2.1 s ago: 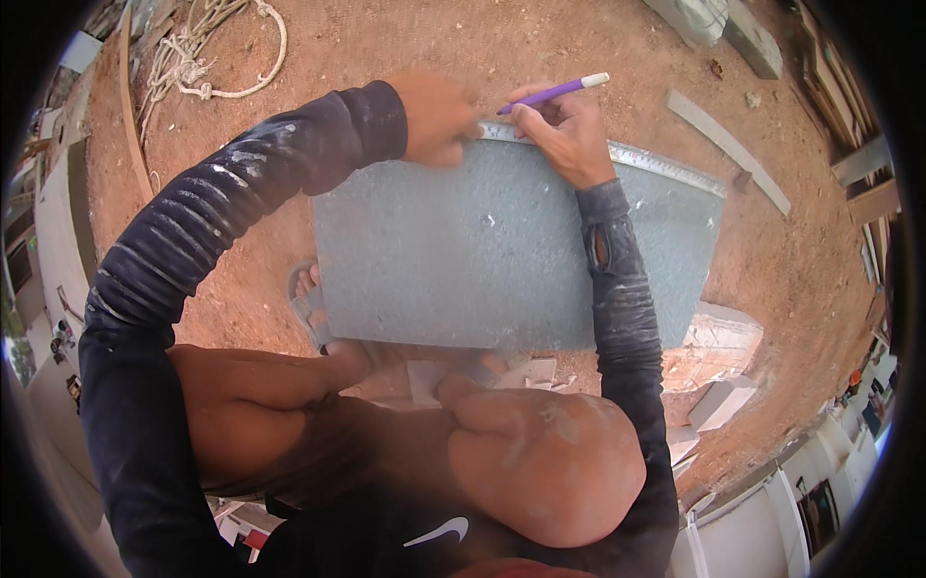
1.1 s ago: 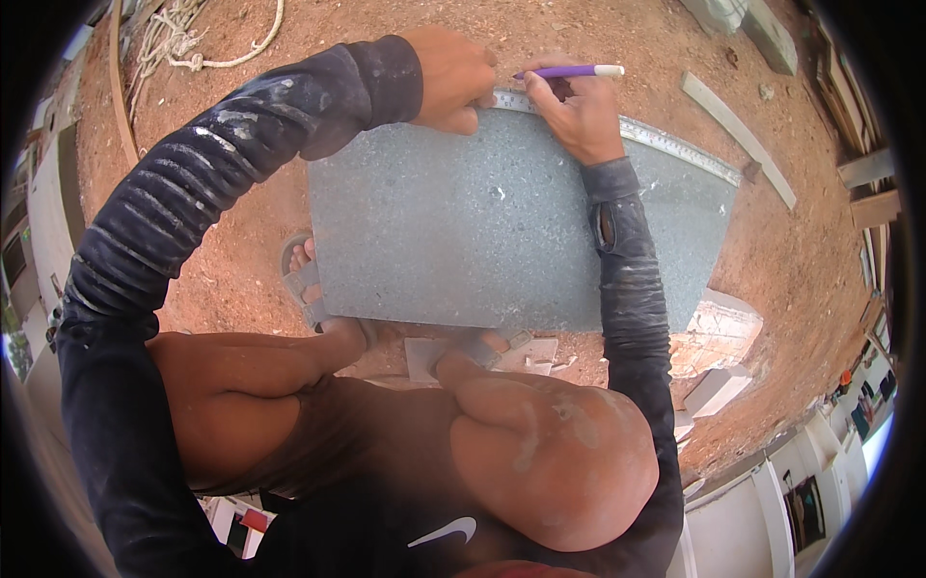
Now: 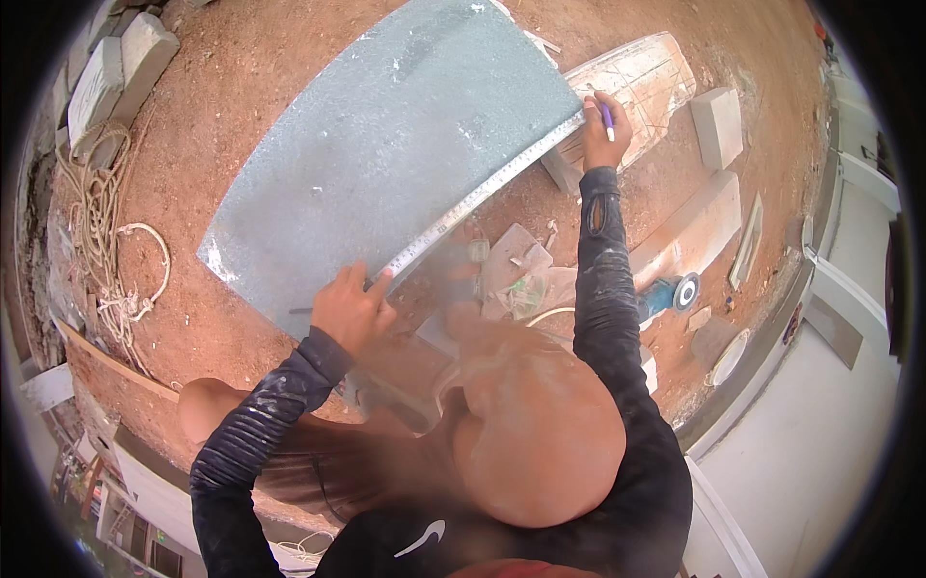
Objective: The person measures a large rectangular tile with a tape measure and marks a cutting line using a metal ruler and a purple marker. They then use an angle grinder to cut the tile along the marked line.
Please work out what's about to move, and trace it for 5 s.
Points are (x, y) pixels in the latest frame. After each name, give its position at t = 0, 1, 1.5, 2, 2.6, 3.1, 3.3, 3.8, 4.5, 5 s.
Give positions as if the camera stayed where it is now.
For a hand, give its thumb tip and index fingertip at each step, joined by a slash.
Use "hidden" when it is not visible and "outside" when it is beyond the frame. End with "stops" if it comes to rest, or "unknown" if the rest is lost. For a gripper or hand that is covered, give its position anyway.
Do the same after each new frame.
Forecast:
yellow and black tape measure: (477, 197) (460, 203) (454, 211) stops
purple marker: (606, 117) (598, 107) (515, 220) (451, 280) (443, 282) (441, 280) (442, 280) (441, 282) (442, 284) (488, 296)
right hand: (591, 101)/(596, 93) (578, 88)/(586, 86) (482, 217)/(478, 196) (425, 278)/(422, 269) (419, 278)/(416, 270) (417, 277)/(414, 268) (416, 277)/(414, 269) (417, 277)/(413, 268) (417, 279)/(413, 270) (458, 287)/(454, 279)

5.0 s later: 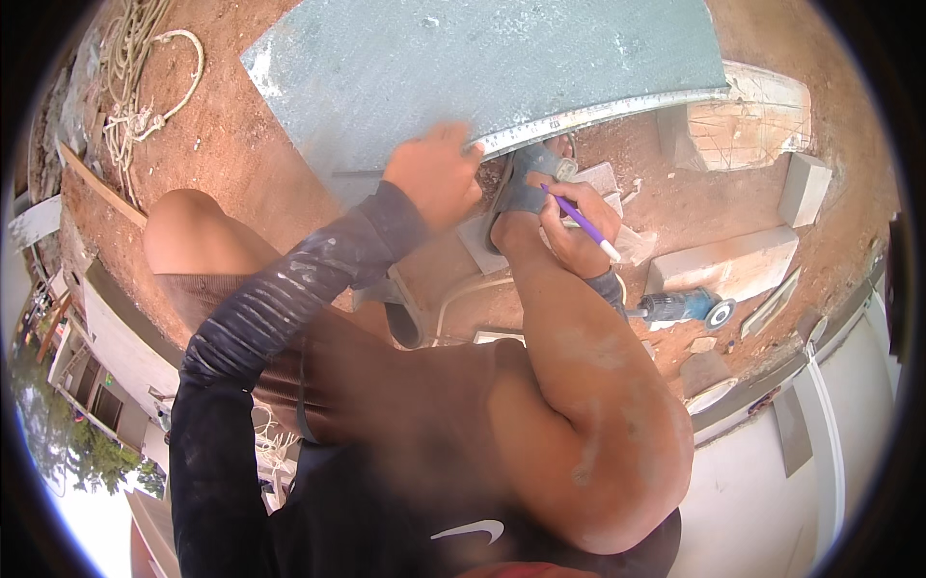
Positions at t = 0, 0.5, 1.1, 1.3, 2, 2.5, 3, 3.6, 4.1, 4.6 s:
yellow and black tape measure: (579, 116) outside outside outside (687, 161) (722, 184) (745, 138) stops
purple marker: (580, 221) (636, 193) (620, 137) (615, 128) (664, 224) (716, 205) (746, 147) (747, 140) (710, 37) outside
left hand: (465, 178)/(477, 146) (376, 104)/(378, 71) (396, 131)/(408, 90) (507, 135)/(514, 96) (670, 188)/(672, 100) outside outside unknown
right hand: (550, 197)/(553, 186) (623, 156)/(628, 139) (605, 103)/(610, 86) (590, 102)/(613, 75) (644, 195)/(683, 191) (708, 181)/(741, 195) (737, 119)/(761, 132) (746, 118)/(767, 133) (709, 9)/(713, 12) outside

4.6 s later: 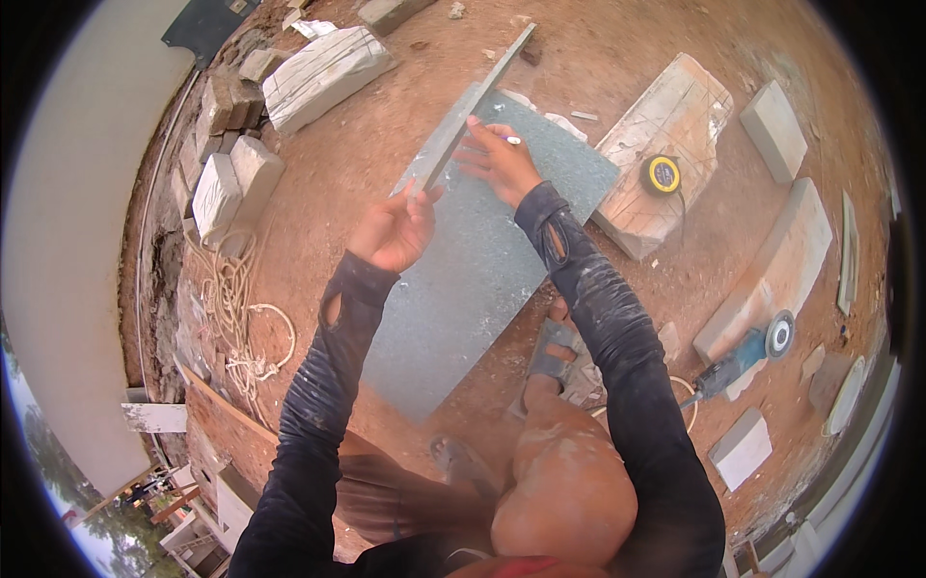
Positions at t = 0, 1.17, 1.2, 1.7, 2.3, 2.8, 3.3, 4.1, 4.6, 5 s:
purple marker: (508, 139) (582, 280) (585, 283) (600, 333) (610, 295) (585, 355) (582, 419) (561, 402) stops
long gray straightedge strip: (460, 118) (496, 179) (497, 177) (491, 213) (425, 252) (453, 257) (447, 316) (440, 328) (437, 328) (448, 337)
left hand: (409, 188)/(437, 187) (454, 143)/(466, 137) (453, 142)/(466, 140) (509, 216)/(494, 144) (378, 152)/(393, 156) (414, 231)/(424, 239) (369, 252)/(372, 258) (350, 236)/(352, 243) (350, 237)/(354, 240) (342, 238)/(348, 240)
right hand: (470, 124)/(480, 130) (531, 280)/(573, 270) (533, 283)/(574, 273) (556, 338)/(590, 328) (566, 276)/(600, 277) (547, 334)/(581, 345) (551, 399)/(578, 410) (534, 388)/(559, 395) stops

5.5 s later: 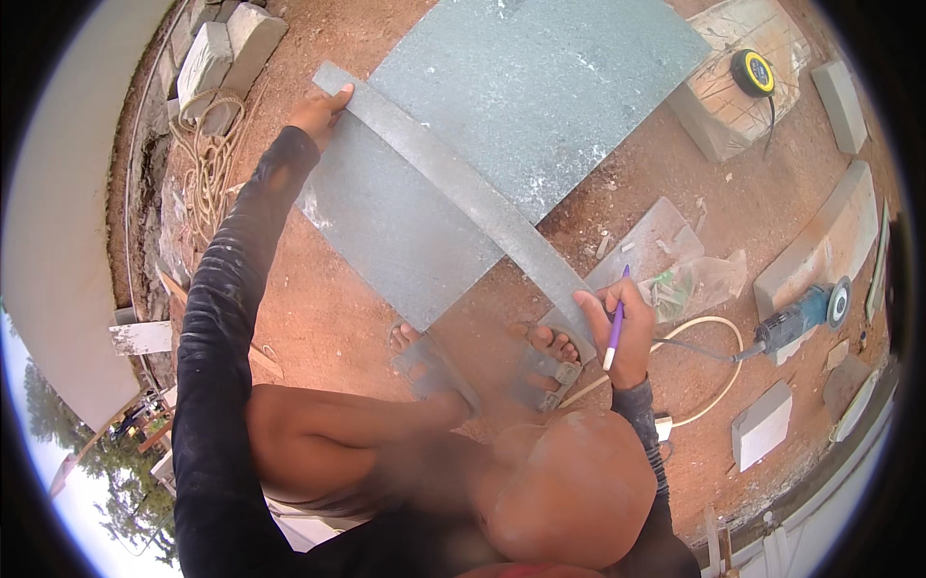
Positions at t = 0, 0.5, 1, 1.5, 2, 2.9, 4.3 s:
left hand: (348, 86)/(353, 94) (352, 85)/(355, 95) (352, 84)/(357, 94) (347, 86)/(352, 92) (344, 87)/(326, 95) (399, 125)/(349, 89) (405, 122)/(355, 89)

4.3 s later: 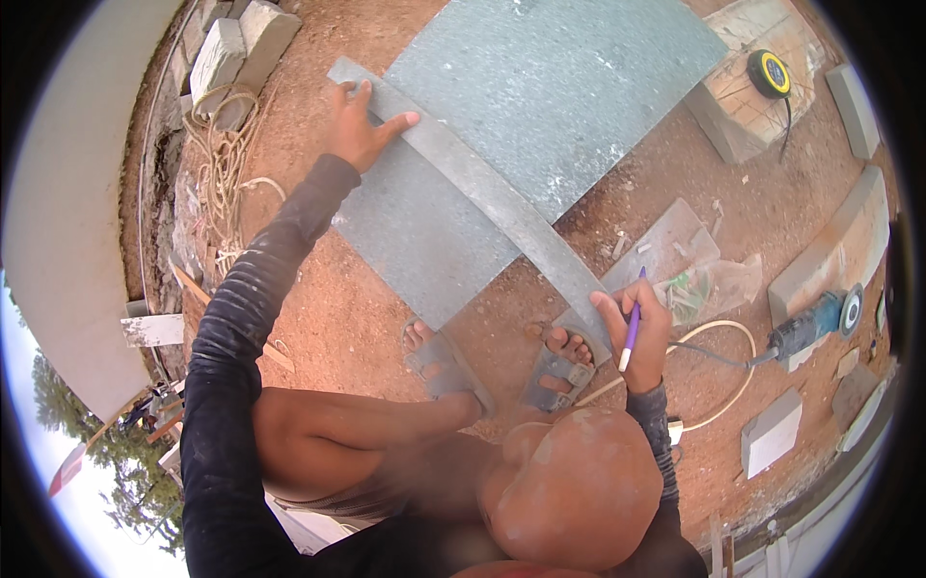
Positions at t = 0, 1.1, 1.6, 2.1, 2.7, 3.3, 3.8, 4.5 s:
purple marker: (634, 322) (632, 320) (632, 319) (668, 309) (561, 91) (403, 47) (400, 46) (395, 42)
long gray straightedge strip: (485, 188) (489, 194) (491, 198) (504, 209) (497, 203) (500, 205) (500, 203) (506, 210)
left hand: (417, 118)/(367, 85) (429, 148)/(363, 88) (481, 196)/(399, 107) (488, 201)/(402, 110) stops
right hand: (600, 296)/(630, 315) (599, 298)/(633, 313) (598, 297)/(632, 313) (633, 282)/(653, 280) (504, 85)/(503, 82) (383, 58)/(393, 59) (368, 62)/(398, 63) (377, 55)/(390, 54)

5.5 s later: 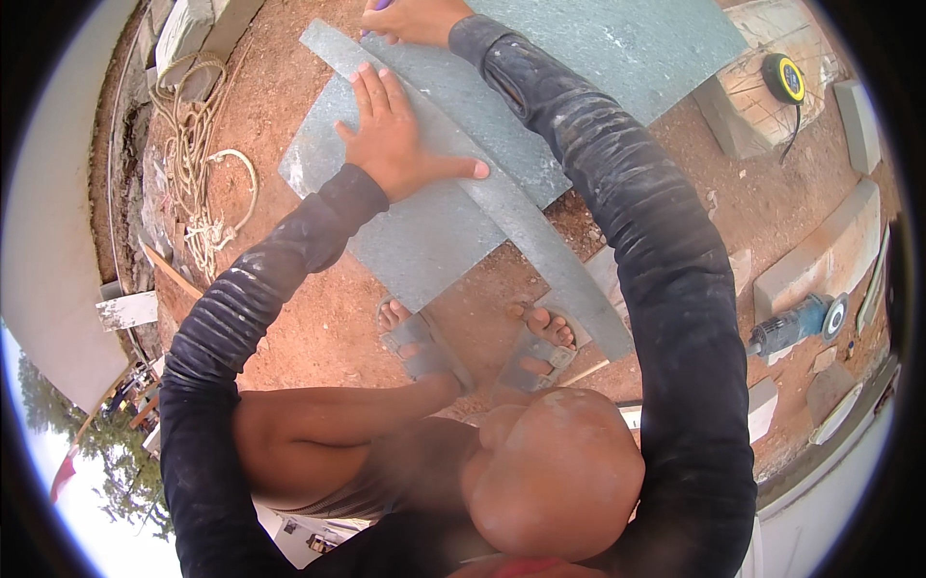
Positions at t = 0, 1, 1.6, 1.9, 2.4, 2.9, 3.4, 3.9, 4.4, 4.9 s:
purple marker: (379, 6) (384, 10) (493, 100) (549, 159) (608, 120) (370, 3) (362, 9) (424, 41) (655, 216) (630, 294)
long gray straightedge strip: (489, 185) hidden (484, 186) (485, 186) (487, 185) (488, 184) (489, 182) (489, 181) (489, 180) (479, 119)
right hand: (364, 19)/(375, 21) (360, 25)/(370, 25) (474, 118)/(480, 113) (526, 171)/(532, 165) (571, 124)/(565, 114) (360, 1)/outside (347, 13)/(363, 7) (414, 56)/(422, 44) (617, 200)/(624, 184) (588, 300)/(621, 297)

